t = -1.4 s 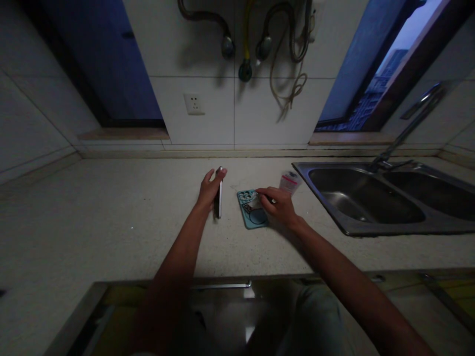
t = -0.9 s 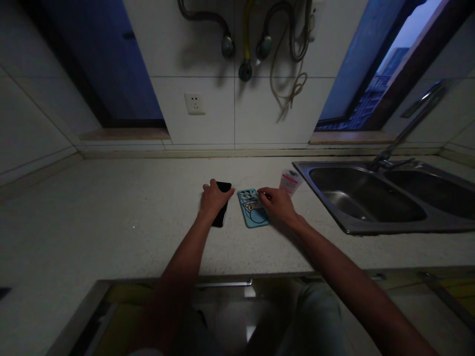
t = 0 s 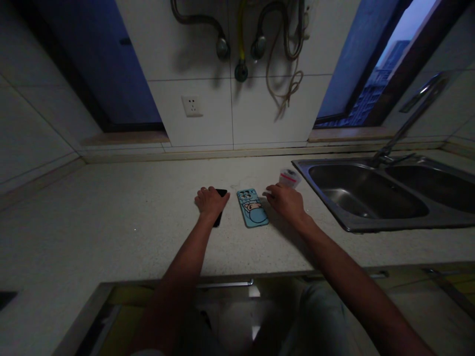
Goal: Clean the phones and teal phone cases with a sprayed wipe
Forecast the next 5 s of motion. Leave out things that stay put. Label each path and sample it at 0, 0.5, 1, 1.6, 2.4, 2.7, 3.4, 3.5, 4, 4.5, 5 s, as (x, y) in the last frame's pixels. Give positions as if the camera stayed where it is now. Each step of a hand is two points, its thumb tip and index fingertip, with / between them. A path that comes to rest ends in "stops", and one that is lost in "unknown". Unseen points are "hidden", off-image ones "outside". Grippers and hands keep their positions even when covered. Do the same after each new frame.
white phone with black screen: (219, 210) (219, 210) (221, 205) (225, 203) (231, 201) (233, 197) (241, 203) (241, 203) (243, 199) (237, 192) (238, 192)
teal cartoon phone case: (252, 208) (252, 208) (250, 206) (248, 203) (246, 199) (246, 197) (241, 204) (242, 204) (243, 201) (236, 195) (238, 194)
white wipe: (269, 196) hidden hidden hidden hidden hidden (274, 210) stops
left hand: (229, 193)/(213, 192) (229, 194)/(213, 191) (232, 187)/(216, 184) (233, 179)/(221, 183) (230, 184)/(225, 180) (233, 179)/(229, 182) (242, 182)/(236, 182) (242, 182)/(234, 183) (230, 175)/(229, 181) (219, 180)/(218, 185) (222, 179)/(219, 183)
right hand: (269, 195)/(267, 192) (256, 195)/(258, 196) (244, 216)/(253, 203) unknown

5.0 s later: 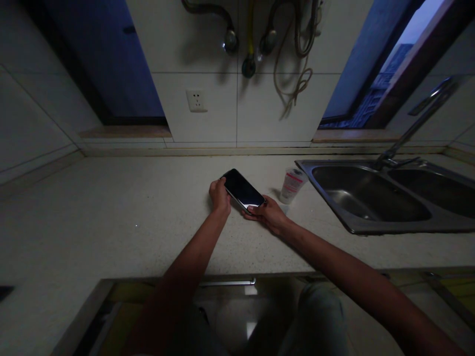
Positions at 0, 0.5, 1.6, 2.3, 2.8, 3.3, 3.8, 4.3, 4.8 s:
white phone with black screen: (243, 191) (242, 190) (236, 199) (233, 205) (231, 206) (231, 206) (228, 207) (231, 206) (233, 199)
teal cartoon phone case: (242, 193) (241, 192) (236, 200) (233, 206) (231, 207) (231, 207) (228, 208) (231, 207) (233, 200)
left hand: (226, 177)/(223, 181) (228, 177)/(222, 179) (239, 180)/(224, 176) (244, 196)/(228, 180) (240, 197)/(228, 183) (238, 192)/(227, 184) (212, 203)/(215, 208) (241, 203)/(222, 187) (243, 192)/(227, 181)
right hand: (246, 209)/(252, 200) (248, 204)/(250, 197) (242, 216)/(248, 218) (239, 218)/(241, 213) (241, 219)/(241, 214) (243, 219)/(242, 218) (248, 238)/(259, 237) (239, 226)/(252, 233) (243, 206)/(247, 210)

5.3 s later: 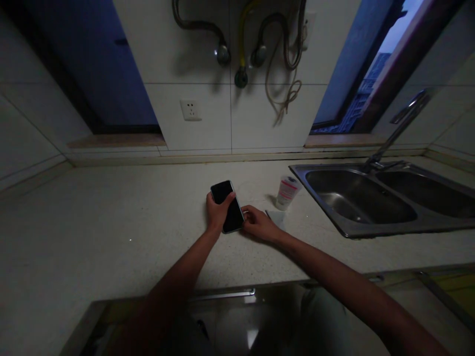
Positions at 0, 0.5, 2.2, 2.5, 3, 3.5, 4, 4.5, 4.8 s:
white phone with black screen: (228, 206) (231, 207) (234, 207) (235, 202) (237, 194) (239, 196) (235, 202) (234, 204) (235, 207)
teal cartoon phone case: (229, 207) (232, 208) (234, 207) (236, 202) (240, 193) (240, 194) (235, 199) stops
left hand: (233, 192)/(221, 192) (235, 191)/(225, 191) (225, 186)/(227, 193) (235, 192)/(219, 184) (253, 210)/(232, 189) (250, 210)/(241, 197) (245, 219)/(242, 209) (242, 221)/(242, 205) (241, 222)/(243, 207)
right hand: (240, 227)/(238, 215) (244, 227)/(240, 217) (246, 225)/(245, 215) (247, 220)/(246, 211) (249, 217)/(248, 207) (247, 215)/(239, 209) (246, 222)/(238, 211) stops

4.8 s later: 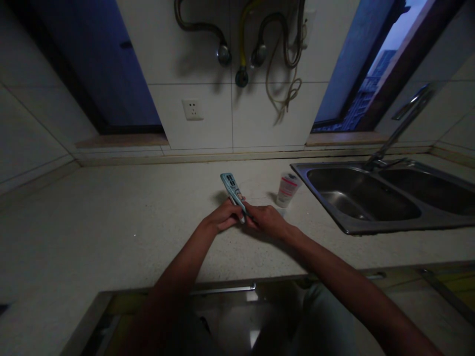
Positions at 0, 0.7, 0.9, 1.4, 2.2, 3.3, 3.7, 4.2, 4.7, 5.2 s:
white phone with black screen: (235, 202) (236, 206) (235, 201) (228, 191) (218, 202) (218, 207) stops
teal cartoon phone case: (235, 196) (236, 198) (250, 190) (253, 198) (247, 213) stops
clear spray bottle with pink label: (287, 190) (287, 190) (287, 190) (287, 190) (287, 190) (287, 190) (287, 190) (289, 188) (263, 196) (263, 199)
left hand: (241, 217)/(243, 203) (238, 219)/(246, 205) (235, 218)/(247, 201) (234, 189)/(227, 196) (222, 202)/(212, 201) (230, 202)/(211, 202) (241, 199)/(235, 191) (252, 207)/(254, 202) (254, 203)/(248, 197) (244, 200)/(245, 200)
right hand: (246, 218)/(239, 206) (250, 214)/(246, 204) (261, 201)/(255, 194) (263, 197)/(260, 191) (254, 217)/(252, 202) (254, 218)/(250, 205) (305, 177)/(298, 177) (282, 183)/(287, 184) (270, 190)/(270, 189) (267, 198)/(263, 195)

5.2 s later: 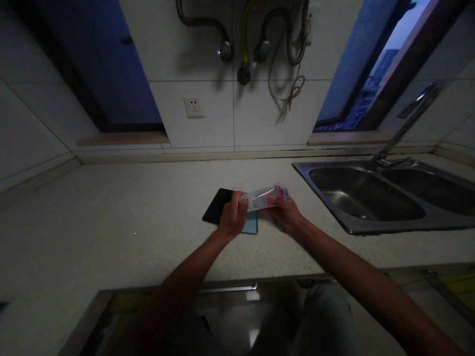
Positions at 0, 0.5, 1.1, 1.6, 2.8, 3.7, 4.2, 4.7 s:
white wipe: (279, 217) (279, 217) (279, 217) (282, 211) (256, 196) (259, 194) (258, 199) (257, 201)
clear spray bottle with pink label: (265, 198) (265, 197) (287, 179) (298, 174) (298, 178) (306, 174) (293, 182) (280, 191)
left hand: (246, 198)/(247, 199) (246, 200)/(249, 200) (251, 199)/(254, 192) (285, 215)/(280, 215) (250, 186)/(257, 189) (250, 186)/(260, 184) (254, 191)/(263, 188) (254, 191)/(265, 189)
right hand: (269, 197)/(265, 193) (270, 195)/(268, 193) (303, 172)/(295, 174) (309, 169)/(303, 170) (312, 169)/(307, 171) (316, 169)/(312, 168) unknown

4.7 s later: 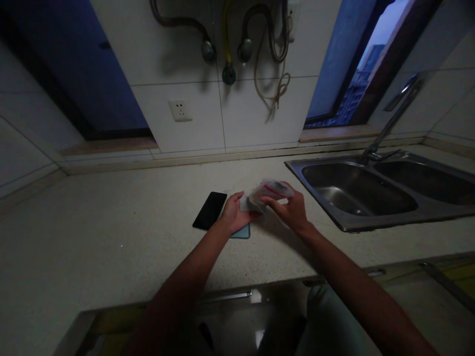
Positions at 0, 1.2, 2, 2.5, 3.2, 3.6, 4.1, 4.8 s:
clear spray bottle with pink label: (270, 193) (264, 201) (264, 202) (267, 197) (284, 180) (284, 180) (276, 186) (291, 179)
left hand: (245, 193)/(256, 191) (241, 189)/(259, 190) (239, 188)/(259, 194) (237, 187)/(258, 188) (252, 192)/(254, 195) (256, 192)/(254, 194) stops
right hand: (261, 201)/(269, 186) (257, 211)/(259, 197) (257, 211)/(256, 194) (262, 204)/(264, 190) (295, 172)/(286, 171) (284, 177)/(284, 173) (267, 188)/(270, 183) (281, 178)/(287, 176)

